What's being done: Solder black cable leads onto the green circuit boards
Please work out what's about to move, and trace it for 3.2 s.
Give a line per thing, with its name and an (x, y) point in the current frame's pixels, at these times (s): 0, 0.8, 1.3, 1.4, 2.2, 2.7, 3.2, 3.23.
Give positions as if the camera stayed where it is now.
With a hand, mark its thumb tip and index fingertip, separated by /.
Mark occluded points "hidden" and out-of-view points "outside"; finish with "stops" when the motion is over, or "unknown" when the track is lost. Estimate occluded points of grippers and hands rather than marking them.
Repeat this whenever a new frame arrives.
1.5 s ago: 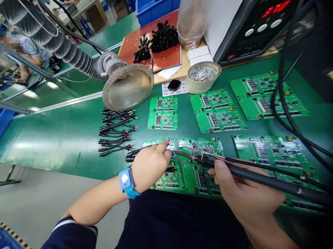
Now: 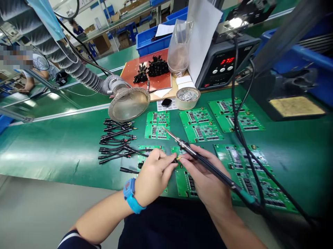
black soldering iron: (211, 167) (226, 184) (223, 207) (222, 211) (220, 214) (218, 210) stops
black cable lead with thick connector: (155, 162) (149, 171) (142, 181) (142, 182) (142, 184) (142, 184) stops
left hand: (175, 165)/(180, 153) (165, 171)/(167, 158) (159, 187)/(161, 183) stops
right hand: (183, 158)/(190, 145) (200, 173)/(212, 164) unknown

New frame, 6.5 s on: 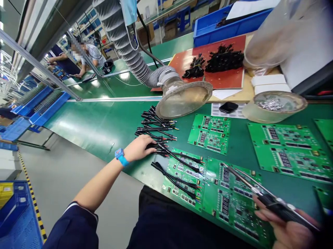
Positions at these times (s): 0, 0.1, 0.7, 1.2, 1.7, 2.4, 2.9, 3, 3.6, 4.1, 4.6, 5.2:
thin black cable lead: hidden hidden (163, 125) (215, 166) (220, 164) (220, 163) (219, 163) (220, 163) (221, 163) (220, 163) (218, 166) (218, 166)
thin black cable lead: hidden hidden (168, 129) (234, 174) (247, 172) stops
left hand: (156, 150)/(157, 145) (156, 149)/(157, 146) (163, 132)/(174, 124) (244, 186)/(251, 184) (256, 185)/(258, 182) (257, 183)/(256, 180) (258, 184)/(256, 181) (260, 185)/(256, 181) (262, 184)/(258, 182) (260, 184)/(254, 181) (267, 187)/(252, 181) (261, 185)/(254, 180)

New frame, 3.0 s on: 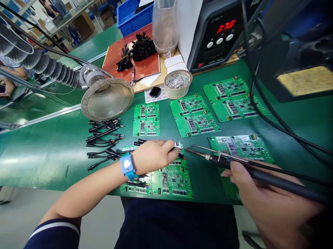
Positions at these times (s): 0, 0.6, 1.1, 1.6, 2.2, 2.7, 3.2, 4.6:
black soldering iron: (255, 174) (254, 173) (253, 172) (251, 171) (254, 171) (278, 178) (280, 217) (267, 212)
thin black cable lead: (156, 149) (156, 149) (156, 149) (156, 149) (156, 149) (156, 149) (160, 178) (158, 177)
left hand: (174, 153)/(176, 149) (175, 152)/(176, 150) (174, 153)/(175, 150) (177, 153)/(175, 150) (175, 153)/(175, 148) (175, 157)/(183, 149) (178, 181)/(180, 166) (180, 182)/(179, 166)
right hand: (227, 164)/(230, 167) (227, 163)/(230, 166) (222, 162)/(225, 162) (221, 162)/(224, 164) (227, 162)/(230, 164) (264, 169)/(264, 169) (255, 205)/(258, 210) (242, 201)/(247, 204)

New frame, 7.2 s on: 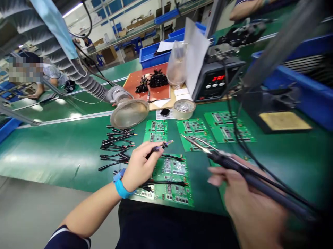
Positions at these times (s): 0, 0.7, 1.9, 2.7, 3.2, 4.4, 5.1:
black soldering iron: (245, 173) (241, 189) (259, 196) (254, 195) (254, 193) (253, 190) (250, 190)
black cable lead with thick connector: (156, 147) (177, 168) (160, 164) stops
black cable lead with thick connector: (153, 151) (171, 179) (161, 175) (161, 175) (161, 175) (161, 175) hidden
left hand: (160, 151)/(166, 144) (193, 175)/(202, 163) (181, 172)/(182, 166) (181, 172)/(182, 166) (181, 173)/(181, 167) (179, 174)/(181, 174) (177, 172)/(179, 169)
right hand: (222, 164)/(223, 153) (207, 168)/(213, 154) (230, 183)/(235, 187) (224, 181)/(227, 183) (225, 180)/(229, 182) (226, 177)/(228, 181) (222, 177)/(224, 180)

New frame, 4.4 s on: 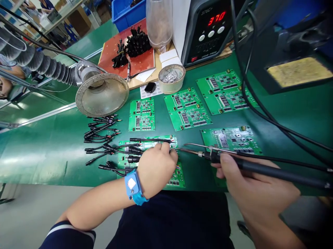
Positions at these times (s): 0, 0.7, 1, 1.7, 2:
black soldering iron: (249, 166) (245, 165) (245, 165) (258, 166) (273, 164)
left hand: (167, 157)/(170, 156) (165, 155)/(168, 152) (168, 153)/(168, 151) (164, 151)/(171, 148) (168, 151)/(171, 144)
right hand: (218, 154)/(221, 157) (214, 155)/(216, 157) (214, 155)/(217, 156) (243, 157)/(247, 154) (248, 159)/(263, 147)

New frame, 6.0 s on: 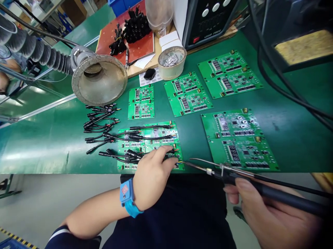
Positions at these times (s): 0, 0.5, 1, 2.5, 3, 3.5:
black soldering iron: (255, 187) (254, 187) (256, 184) (256, 181) outside hidden
left hand: (173, 163)/(177, 158) (173, 165)/(176, 158) (172, 164)/(175, 158) (170, 163)/(172, 165) (169, 164)/(172, 165) (171, 164)/(176, 163)
right hand: (230, 179)/(234, 179) (228, 180)/(233, 182) (231, 175)/(235, 177) (232, 172)/(235, 179) unknown

